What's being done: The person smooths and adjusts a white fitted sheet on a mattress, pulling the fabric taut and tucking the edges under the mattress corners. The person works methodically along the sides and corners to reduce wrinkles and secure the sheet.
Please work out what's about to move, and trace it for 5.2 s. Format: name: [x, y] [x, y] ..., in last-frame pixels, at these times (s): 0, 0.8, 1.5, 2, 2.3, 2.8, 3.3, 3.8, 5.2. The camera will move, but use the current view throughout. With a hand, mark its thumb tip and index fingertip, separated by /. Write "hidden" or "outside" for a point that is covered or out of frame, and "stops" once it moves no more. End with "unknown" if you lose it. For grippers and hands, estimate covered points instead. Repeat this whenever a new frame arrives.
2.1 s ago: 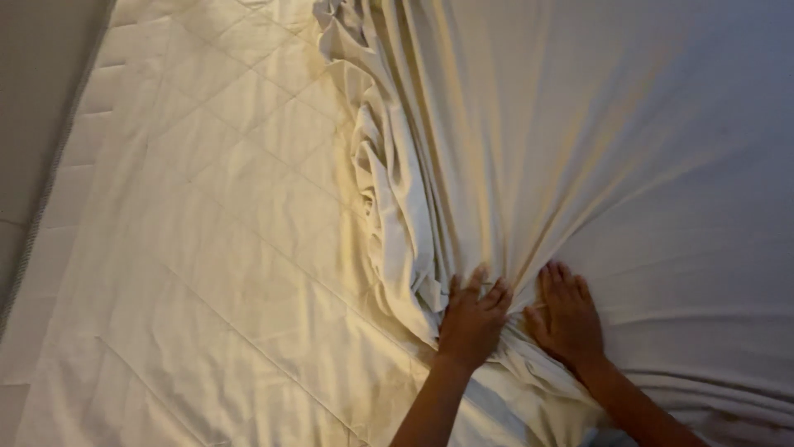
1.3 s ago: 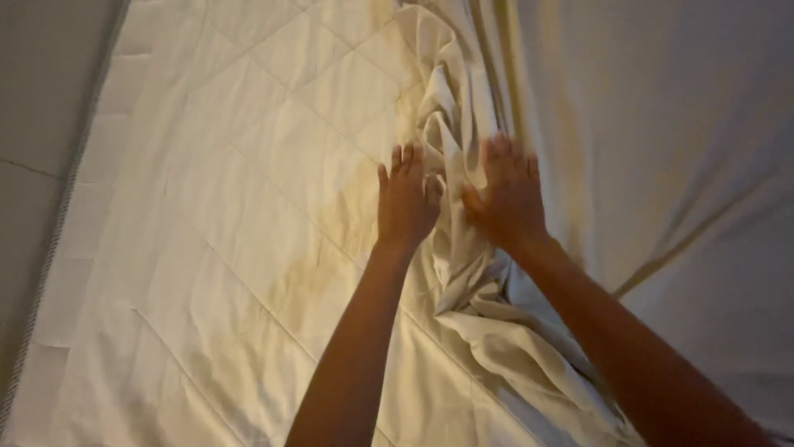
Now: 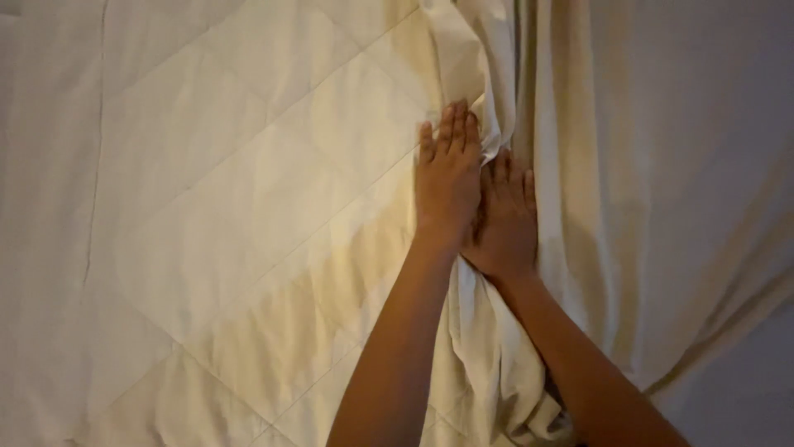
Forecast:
white fitted sheet: [614, 211] [632, 228] [653, 216] [659, 224] [659, 228] [658, 240] [662, 239] [685, 245] [701, 267]
left hand: [473, 153]/[468, 112] [458, 174]/[457, 134] [446, 190]/[441, 148] [490, 205]/[456, 164] [470, 203]/[452, 160] [459, 221]/[444, 177] [457, 222]/[437, 175] [496, 247]/[463, 212] [477, 313]/[444, 271]
right hand: [454, 213]/[487, 157] [460, 228]/[482, 171] [459, 246]/[480, 177] [493, 275]/[519, 226] [489, 267]/[511, 221] [498, 275]/[497, 237] [485, 276]/[489, 236] [527, 335]/[572, 279] [525, 388]/[536, 330]

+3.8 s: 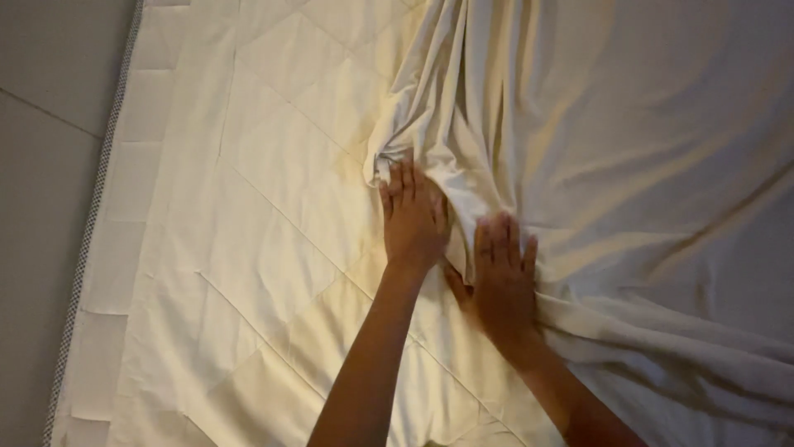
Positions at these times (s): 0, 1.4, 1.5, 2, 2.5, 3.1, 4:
white fitted sheet: [589, 199] [606, 222] [610, 226] [626, 221] [619, 223] [655, 229] [698, 207]
left hand: [438, 200]/[410, 164] [411, 248]/[386, 207] [450, 263]/[427, 215] [523, 349]/[522, 289] [494, 340]/[506, 307] [548, 357]/[529, 293] [627, 325]/[641, 297]
right hand: [448, 269]/[487, 220] [445, 323]/[459, 268] [465, 335]/[472, 280] [560, 350]/[557, 284] [551, 365]/[528, 308] [585, 362]/[582, 298] [677, 313]/[667, 285]

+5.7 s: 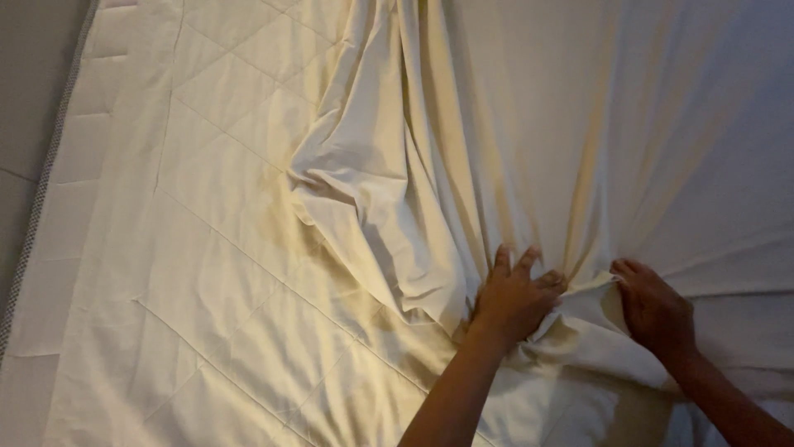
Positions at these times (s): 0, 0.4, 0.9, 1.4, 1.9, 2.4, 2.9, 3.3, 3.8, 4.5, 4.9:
white fitted sheet: [552, 186] [550, 191] [527, 205] [517, 189] [521, 176] [536, 167] [557, 164] [559, 126] [568, 104] [594, 98] [601, 101]
left hand: [558, 301]/[564, 281] [559, 315]/[563, 290] [465, 256]/[432, 215] [445, 249]/[441, 216] [443, 249]/[440, 216] [456, 251]/[441, 212] [471, 240]/[453, 198] [484, 218]/[479, 174] [478, 192]/[477, 155] [474, 191]/[476, 149] [467, 195]/[465, 155]
right hand: [626, 285]/[618, 268] [624, 295]/[620, 275] [495, 235]/[495, 204] [491, 237]/[493, 196] [479, 249]/[487, 203] [478, 263]/[485, 214] [482, 250]/[496, 202] [505, 214]/[523, 179] [504, 180]/[530, 147] [556, 186]/[554, 162] [604, 188]/[620, 165]

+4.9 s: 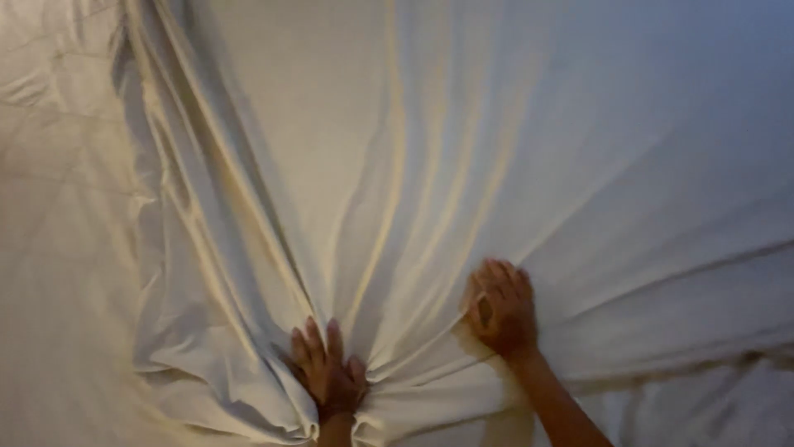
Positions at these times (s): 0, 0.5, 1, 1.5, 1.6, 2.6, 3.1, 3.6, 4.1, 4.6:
white fitted sheet: [434, 205] [438, 192] [418, 202] [432, 193] [431, 195] [465, 227] [446, 204] [449, 204] [447, 207] [453, 204]
left hand: [355, 360]/[332, 323] [356, 356]/[337, 322] [440, 364]/[427, 317] [446, 354]/[452, 325] [446, 355]/[451, 328] [482, 412]/[494, 390] [476, 412]/[484, 397] [486, 421]/[489, 406] [510, 407]/[525, 384] [520, 383]/[517, 340]
right hand: [475, 305]/[478, 276] [475, 294]/[486, 272] [471, 352]/[481, 317] [485, 330]/[483, 308] [485, 330]/[483, 309] [551, 399]/[545, 375] [549, 375]/[543, 353] [555, 395]/[552, 371] [617, 399]/[621, 377] [633, 356]/[633, 334]

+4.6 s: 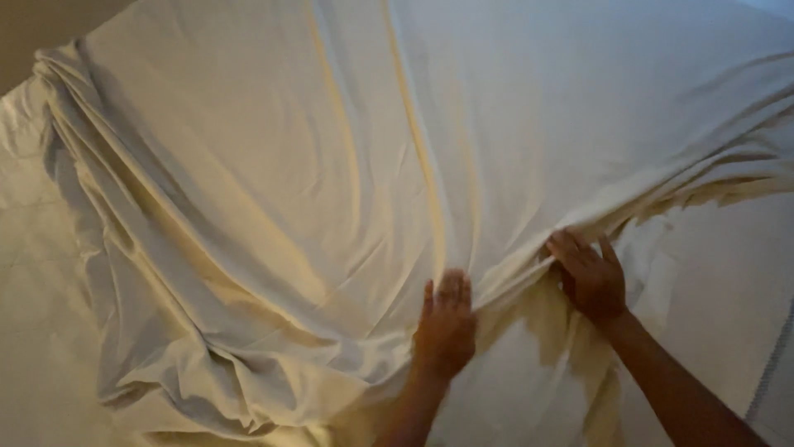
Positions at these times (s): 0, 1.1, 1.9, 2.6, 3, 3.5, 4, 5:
white fitted sheet: [378, 174] [354, 190] [351, 210] [365, 224] [359, 228] [359, 244] [365, 251] [362, 240]
left hand: [475, 314]/[462, 277] [358, 259]/[349, 227] [340, 293]/[334, 258] [359, 283]/[351, 253] [353, 287]/[344, 257] [347, 303]/[339, 271] [351, 300]/[341, 271] [355, 278]/[344, 250]
right hand: [559, 264]/[551, 244] [449, 231]/[445, 215] [429, 270]/[424, 257] [451, 262]/[445, 245] [444, 262]/[439, 248] [437, 278]/[432, 262] [441, 273]/[436, 260] [441, 255]/[439, 240]

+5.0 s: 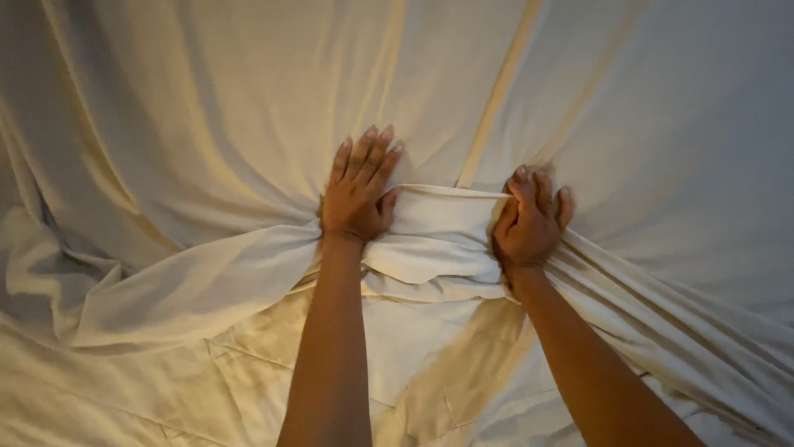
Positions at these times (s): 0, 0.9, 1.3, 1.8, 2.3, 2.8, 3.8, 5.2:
white fitted sheet: [422, 143] [411, 180] [417, 193] [405, 205] [398, 204] [399, 192] [416, 193] [440, 171]
left hand: [397, 188]/[398, 145] [404, 323]/[414, 293] [410, 319]/[417, 274] [419, 327]/[421, 286] [401, 324]/[412, 285] [399, 336]/[408, 302] [405, 345]/[411, 313] [411, 373]/[411, 334]
right hand: [510, 197]/[514, 178] [499, 284]/[505, 240] [466, 314]/[477, 267] [472, 329]/[465, 290] [474, 321]/[469, 284] [479, 327]/[470, 293] [480, 330]/[467, 298] [481, 345]/[468, 314]

